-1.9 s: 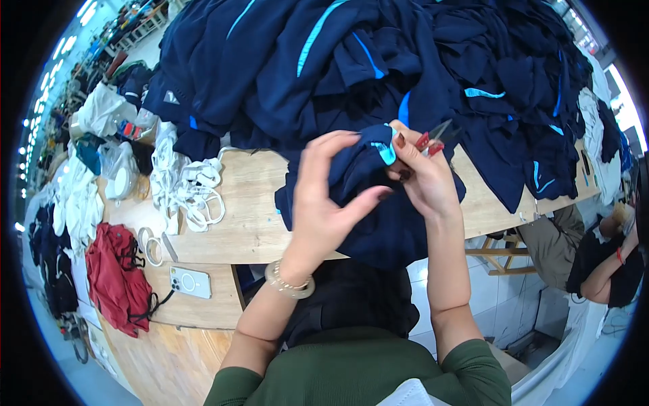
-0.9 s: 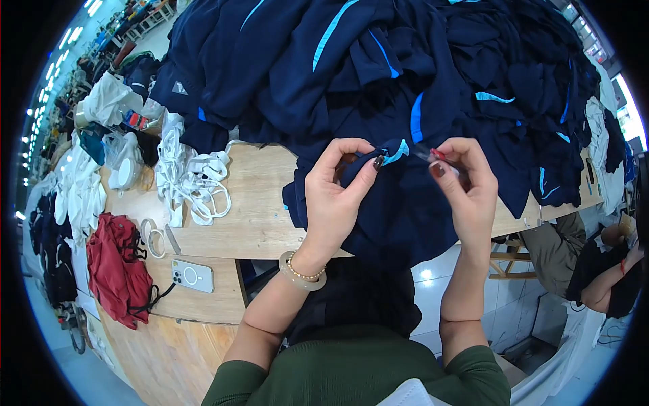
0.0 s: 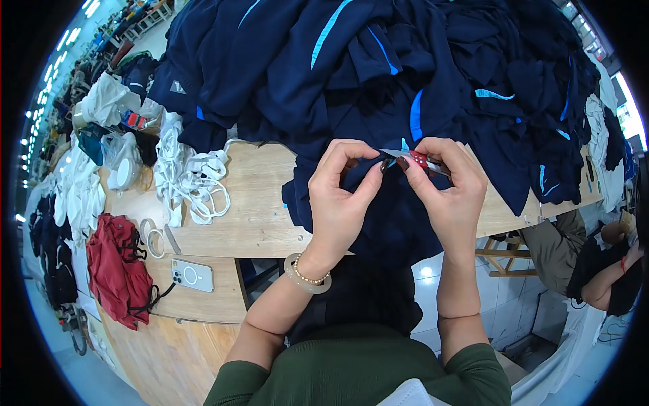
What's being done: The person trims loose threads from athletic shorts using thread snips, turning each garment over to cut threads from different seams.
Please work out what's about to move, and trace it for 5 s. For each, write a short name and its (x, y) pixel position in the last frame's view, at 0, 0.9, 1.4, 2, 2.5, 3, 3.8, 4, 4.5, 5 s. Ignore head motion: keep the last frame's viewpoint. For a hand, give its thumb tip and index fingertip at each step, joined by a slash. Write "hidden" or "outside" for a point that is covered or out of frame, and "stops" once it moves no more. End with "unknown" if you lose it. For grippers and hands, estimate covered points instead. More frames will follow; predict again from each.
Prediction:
navy athletic shorts with light blue stripes: (377, 208) (372, 205) (621, 185) (340, 158) (358, 187) (334, 189) (326, 188) (321, 187) (318, 188) (316, 187)
red-handled thread snips: (416, 158) (530, 179) (504, 162) (474, 144) (484, 151) (496, 159) (445, 173) (438, 177) (428, 163) (440, 167)
left hand: (379, 168)/(372, 158) (164, 140)/(165, 104) unknown
right hand: (409, 164)/(422, 151) (510, 183)/(515, 182) unknown

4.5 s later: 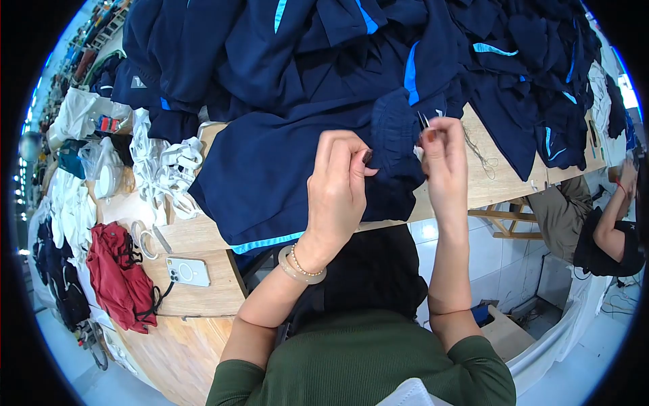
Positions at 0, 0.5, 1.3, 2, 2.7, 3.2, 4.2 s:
navy athletic shorts with light blue stripes: (294, 171) (291, 171) (291, 170) (292, 171) (335, 168) (319, 167) (308, 169)
red-handled thread snips: (427, 129) (443, 135) (417, 138) (417, 136) (481, 135) (477, 142) (472, 138)
left hand: (360, 149)/(362, 150) (368, 139)/(369, 136) (372, 137)/(371, 135) (369, 136)/(368, 134) (252, 165)/(244, 156) (387, 178)/(378, 139) (213, 223)/(212, 221)
right hand: (424, 131)/(424, 137) (438, 150)/(442, 123) (425, 143)/(429, 132) (424, 143)/(429, 132) (465, 135)/(461, 138) (465, 142)/(460, 145) (461, 140)/(458, 134)

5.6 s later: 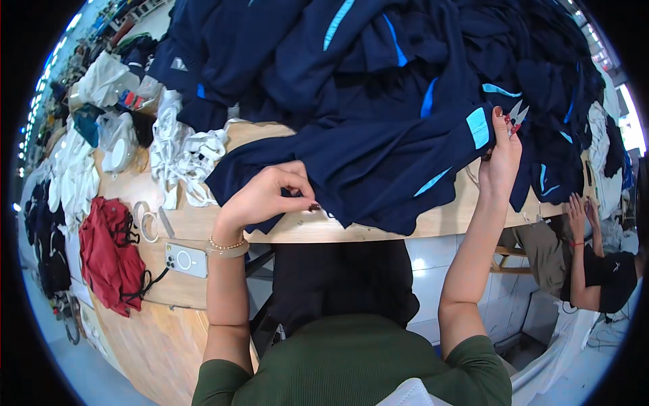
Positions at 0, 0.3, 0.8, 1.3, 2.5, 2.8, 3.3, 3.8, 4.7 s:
navy athletic shorts with light blue stripes: (355, 171) (361, 172) (366, 171) (356, 181) (346, 158) stops
red-handled thread snips: (514, 121) (511, 130) (503, 134) (499, 162) (399, 183) (377, 178) (445, 176) (471, 188) (470, 184)
left hand: (310, 213)/(309, 208) (366, 224)/(383, 196) (310, 123)/(309, 121) (307, 150)/(309, 155) (324, 179)/(337, 173) (320, 180)/(333, 169) (278, 152)/(286, 147) (308, 152)/(322, 149) (303, 184)/(309, 175)
right hand: (499, 110)/(493, 117) (500, 120)/(498, 129) (493, 125)/(491, 133) (482, 165)/(482, 162) (394, 179)/(389, 157) (366, 179)/(362, 167) (448, 171)/(458, 164) (483, 201)/(492, 195) (512, 222)/(512, 218)

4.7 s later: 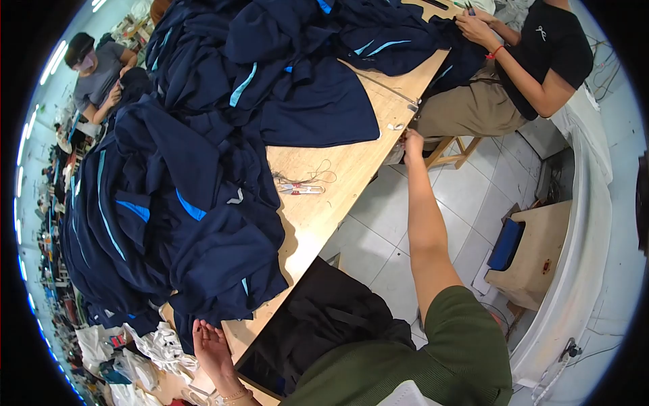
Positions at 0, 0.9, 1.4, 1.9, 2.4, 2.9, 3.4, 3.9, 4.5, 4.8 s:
clear plastic bag with a cup inside: (396, 152) (425, 203) (172, 396) (147, 403) (152, 398) (137, 401) stops
clear jar with white lid: (148, 373) (148, 373) (148, 373) (148, 373) (148, 373) (146, 376) (161, 376) (159, 395) stops
small black cloth: (139, 351) (139, 351) (139, 351) (139, 351) (139, 351) (139, 351) (139, 351) (133, 349) (133, 363) (144, 357)
left hand: (194, 329)/(195, 318) (263, 386)/(232, 362) outside/(126, 401) (131, 392)/(131, 391) (146, 402)/(147, 405) (140, 367)/(131, 372) (147, 374)/(148, 375) (139, 355)/(139, 357) (116, 375)/(104, 373) (129, 368)/(128, 368)
right hand: (404, 133)/(399, 130) (413, 225)/(409, 198) (159, 386)/(137, 360) (196, 301)/(198, 296) (200, 289)/(201, 283) (196, 296)/(196, 290) (199, 270)/(202, 266) (200, 265)/(202, 261) (199, 269)/(201, 266) (198, 272)/(199, 269)

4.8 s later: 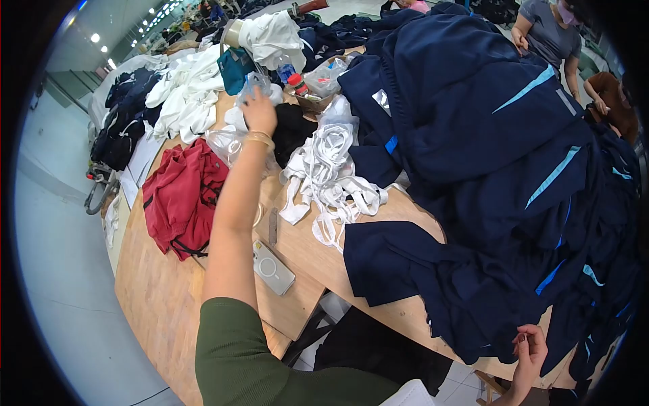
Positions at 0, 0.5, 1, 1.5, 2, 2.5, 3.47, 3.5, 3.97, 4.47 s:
clear plastic bag with a cup inside: (226, 145) (226, 145) (241, 157) (233, 146) (276, 127) (282, 122) stops
small black cloth: (291, 130) (285, 128) (277, 159) stops
left hand: (266, 105)/(263, 101) (295, 152)/(286, 132) (228, 150)/(203, 157) (211, 92)/(217, 91) (254, 92)/(260, 93) (251, 96)/(269, 91) (253, 134)/(258, 134) (255, 134)/(260, 135) (262, 128)/(270, 134) (322, 309)/(346, 299)

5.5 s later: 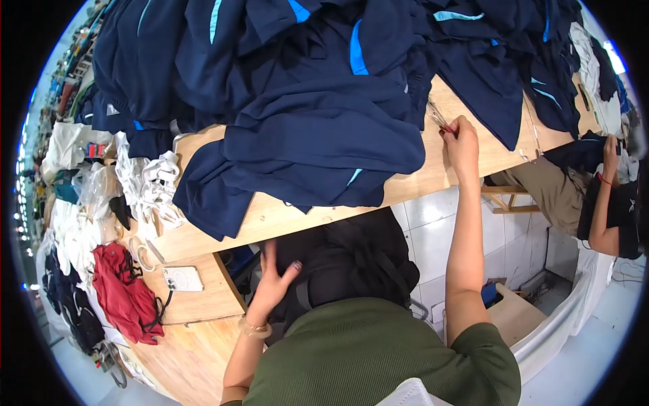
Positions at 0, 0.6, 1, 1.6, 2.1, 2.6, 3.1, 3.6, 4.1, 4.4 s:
navy athletic shorts with light blue stripes: (309, 157) (310, 151) (317, 145) (311, 150) (309, 150) (308, 153) (301, 160) (294, 157) (286, 155) (283, 152)
red-handled thread snips: (441, 122) (471, 157) (545, 187) (430, 169) (442, 97) (450, 109) (384, 116) (296, 135) (294, 161) (301, 152)
left hand: (288, 268)/(280, 251) (243, 165)/(253, 141) (235, 172)/(244, 149) (226, 160)/(235, 143) (198, 142)/(203, 135) (201, 153)/(206, 146) (227, 158)/(234, 145) (237, 167)/(243, 153) (225, 171)/(222, 161) (262, 207)/(258, 182)
right hand: (447, 132)/(454, 131) (470, 170)/(471, 139) (544, 193)/(541, 190) (442, 161)/(421, 139) (420, 90)/(412, 94) (426, 99)/(418, 100) (345, 118)/(332, 100) (267, 162)/(268, 146) (264, 166)/(254, 143) (275, 147)/(265, 134)

